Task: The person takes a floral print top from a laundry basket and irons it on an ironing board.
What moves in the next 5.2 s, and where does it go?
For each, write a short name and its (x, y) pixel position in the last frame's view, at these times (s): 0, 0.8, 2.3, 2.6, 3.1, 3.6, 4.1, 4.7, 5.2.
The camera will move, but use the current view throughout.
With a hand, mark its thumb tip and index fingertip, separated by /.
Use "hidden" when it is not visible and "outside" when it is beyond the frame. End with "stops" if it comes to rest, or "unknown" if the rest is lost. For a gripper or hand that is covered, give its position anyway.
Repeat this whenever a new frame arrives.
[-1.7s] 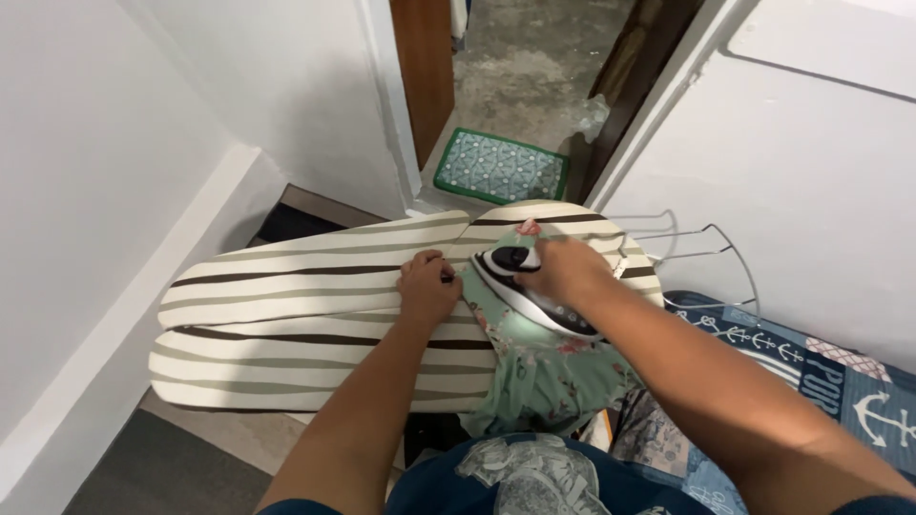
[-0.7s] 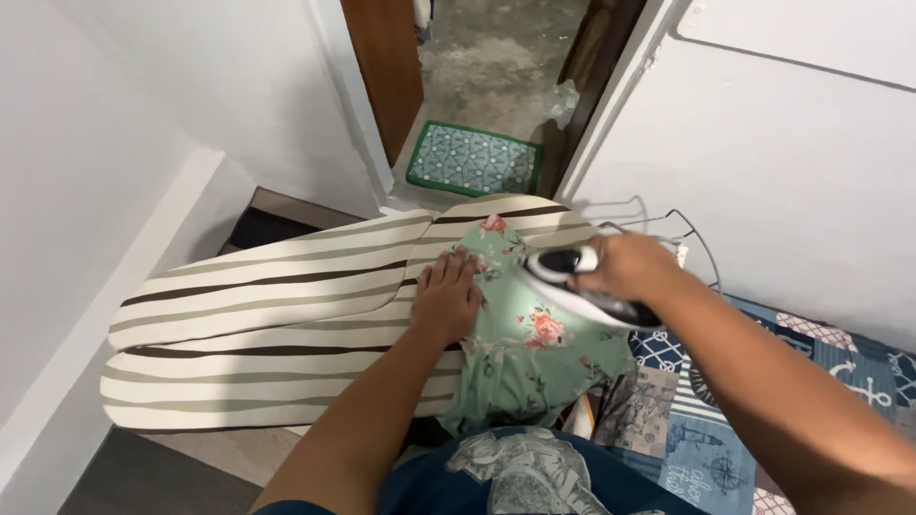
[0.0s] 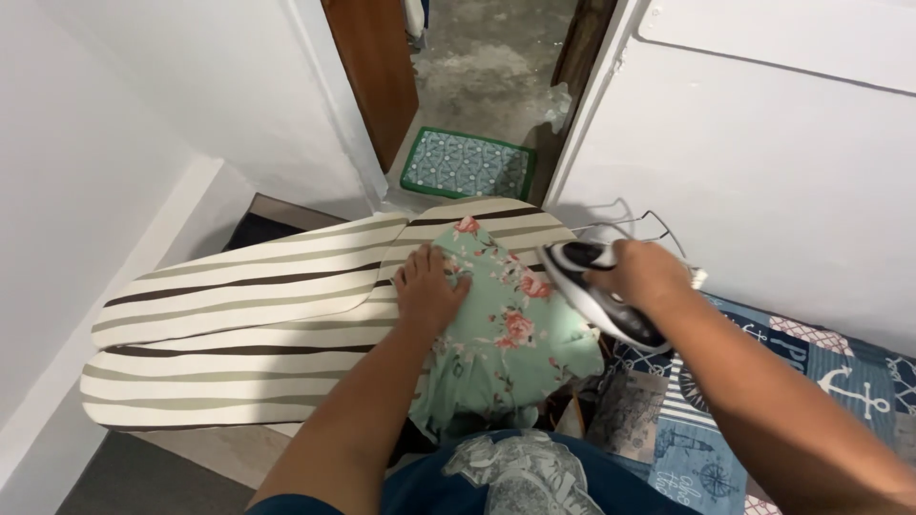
green floral print top: (501, 329) (490, 345) (313, 424) (337, 432) (335, 459) (415, 423) (412, 330) (429, 320) (453, 348)
black and white steam iron: (601, 295) (621, 281) stops
left hand: (468, 278)/(437, 246) (474, 265)/(499, 267) (153, 399)/(194, 390) (247, 441)/(286, 453) (179, 385)/(303, 404) (281, 450)/(295, 408) (267, 276)/(286, 288) (327, 282)/(316, 273) (458, 237)/(466, 225)
right hand: (587, 285)/(620, 274) (555, 316)/(560, 267) (452, 387)/(449, 379) (393, 370)/(373, 363) (404, 427)/(399, 393) (553, 385)/(557, 376) (558, 219)/(555, 203) (505, 274)/(507, 260) (504, 297)/(499, 269)

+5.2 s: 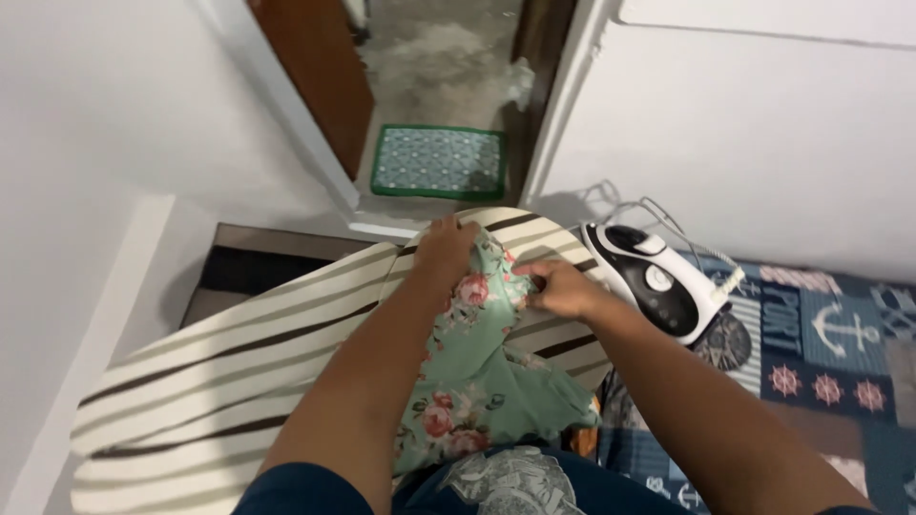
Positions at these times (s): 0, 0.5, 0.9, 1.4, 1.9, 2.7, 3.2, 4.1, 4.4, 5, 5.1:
green floral print top: (479, 365) (457, 360) (467, 355) (483, 362) (461, 355) (449, 354) (451, 355) (470, 363) (479, 358) (485, 367) (474, 370)
left hand: (465, 246)/(470, 232) (458, 216)/(460, 211) (468, 215)/(469, 223) (478, 215)/(480, 206) (415, 308)/(396, 295) (367, 295)/(364, 301) (349, 330)/(345, 327) (441, 222)/(440, 224) (464, 225)/(460, 223) (476, 237)/(458, 236) (458, 284)/(437, 276)
right hand: (525, 305)/(513, 274) (543, 315)/(538, 301) (542, 301)/(533, 298) (535, 277)/(557, 263) (474, 246)/(492, 233) (477, 207)/(490, 212) (501, 225)/(506, 227) (526, 305)/(527, 296) (537, 300)/(548, 308) (505, 286)/(497, 265) (490, 289)/(488, 255)

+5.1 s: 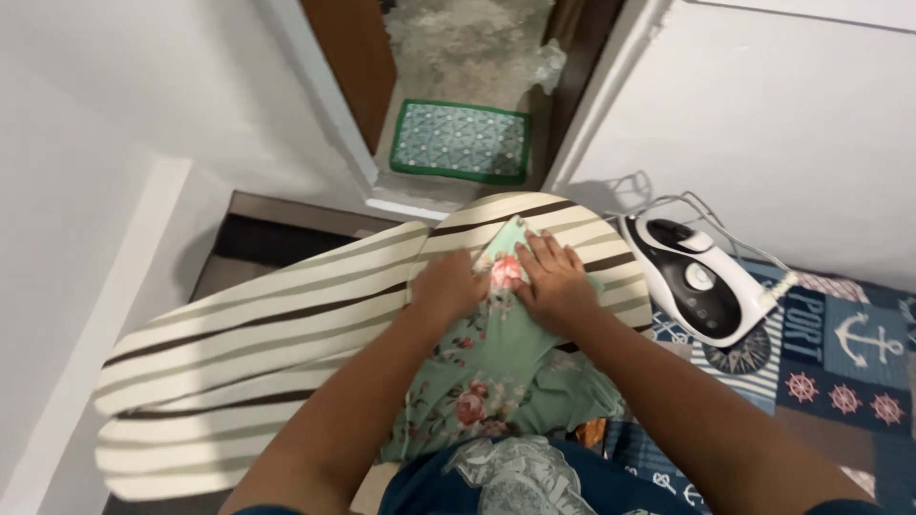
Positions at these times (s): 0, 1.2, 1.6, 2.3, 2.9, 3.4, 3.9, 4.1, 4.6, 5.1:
green floral print top: (498, 365) (457, 331) (464, 350) (465, 357) (444, 441) outside outside outside (467, 327) (476, 339)
left hand: (486, 276)/(464, 266) (542, 384)/(553, 376) (511, 449)/(507, 444) (499, 389)/(501, 381) (371, 488)/(351, 479) outside outside outside (418, 282)/(415, 287) (432, 296)/(420, 292)
right hand: (519, 284)/(519, 248) (560, 270)/(547, 259) (568, 256)/(564, 257) (594, 275)/(590, 268) (534, 383)/(526, 363) (513, 507)/(499, 504) (522, 461)/(506, 444) (572, 467)/(552, 455) (556, 238)/(573, 231) (532, 347)/(533, 348)

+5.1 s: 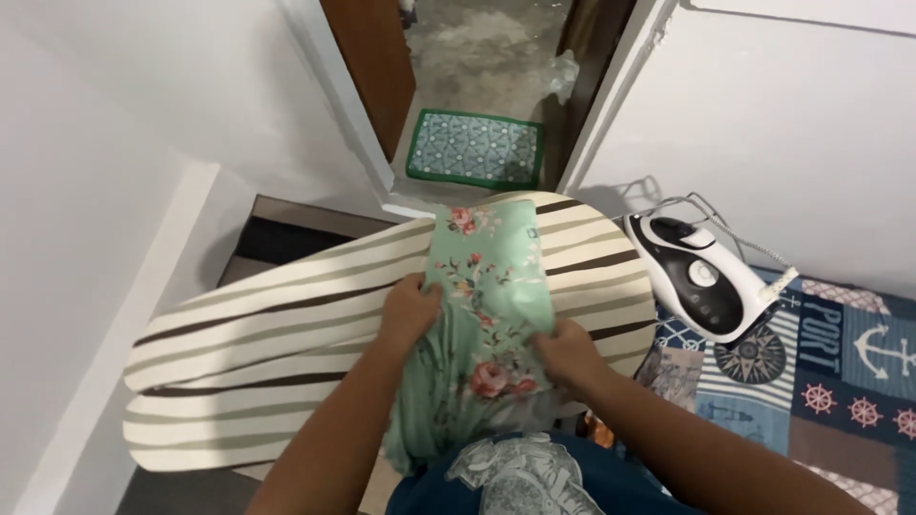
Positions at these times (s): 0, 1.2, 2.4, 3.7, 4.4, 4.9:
black and white steam iron: (698, 276) (698, 276) (698, 276) (676, 275) (537, 311) (490, 314)
left hand: (438, 285)/(427, 282) (453, 240)/(448, 245) (447, 237)/(432, 233) (543, 288)/(520, 247) (434, 289)/(407, 261) (421, 336)/(412, 337)
right hand: (533, 334)/(535, 337) (516, 248)/(523, 247) (522, 219)/(531, 209) (667, 250)/(703, 244) (525, 308)/(553, 290) (466, 304)/(499, 282)

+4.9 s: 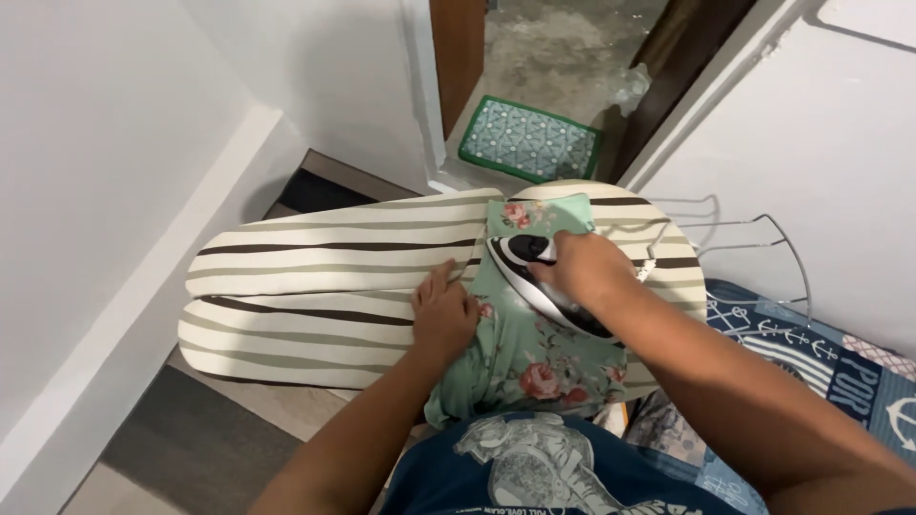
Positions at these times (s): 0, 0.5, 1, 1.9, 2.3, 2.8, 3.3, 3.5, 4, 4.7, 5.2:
black and white steam iron: (551, 286) (574, 281) (562, 261) (559, 245) (570, 242) (597, 260) (582, 293) (602, 322) (608, 333) (582, 301) (572, 266)
left hand: (473, 300)/(463, 300) (471, 300)/(462, 300) (471, 303)/(462, 302) (487, 309)/(490, 259) (486, 298)/(491, 259) (487, 293)/(489, 261) (484, 287)/(495, 257) (482, 288)/(495, 257) (483, 288)/(494, 257) (467, 276)/(472, 253) (476, 279)/(476, 261)
right hand: (531, 272)/(565, 257) (559, 280)/(589, 260) (545, 250)/(578, 239) (535, 230)/(571, 219) (550, 226)/(587, 215) (578, 237)/(616, 231) (567, 279)/(599, 269) (590, 315)/(615, 301) (602, 335)/(626, 305) (573, 307)/(593, 281) (554, 254)/(585, 240)

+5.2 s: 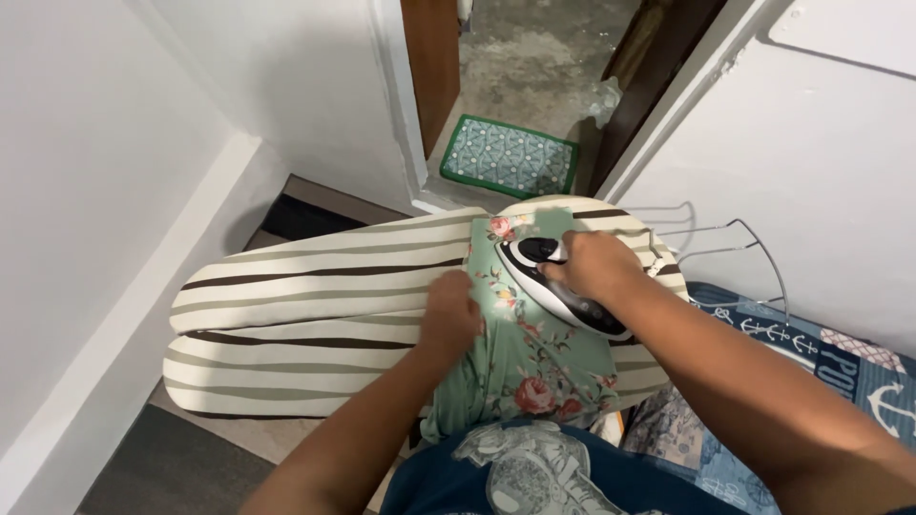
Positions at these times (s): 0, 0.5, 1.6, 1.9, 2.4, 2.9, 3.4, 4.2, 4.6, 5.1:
green floral print top: (522, 332) (522, 332) (522, 332) (525, 329) (542, 332) (525, 321) (532, 330) (516, 313) (508, 316) (502, 368)
black and white steam iron: (561, 285) (544, 262) (609, 346) (602, 337) (594, 306) (585, 262) (597, 260) (698, 282) (720, 263) (720, 263)
left hand: (466, 300)/(466, 283) (487, 313)/(494, 291) (511, 285)/(509, 254) (537, 234)/(529, 223) (551, 211)/(557, 202) (549, 182)/(547, 187) (535, 268)/(525, 233) (599, 322)/(574, 310) (598, 337)/(575, 323) (529, 350)/(534, 356)
right hand: (542, 273)/(572, 259) (522, 248)/(550, 233) (604, 343)/(631, 327) (597, 329)/(626, 314) (598, 295)/(625, 280) (576, 239)/(605, 228) (587, 233)/(618, 225) (712, 251)/(741, 233) (648, 262)/(653, 230) (555, 342)/(554, 331)

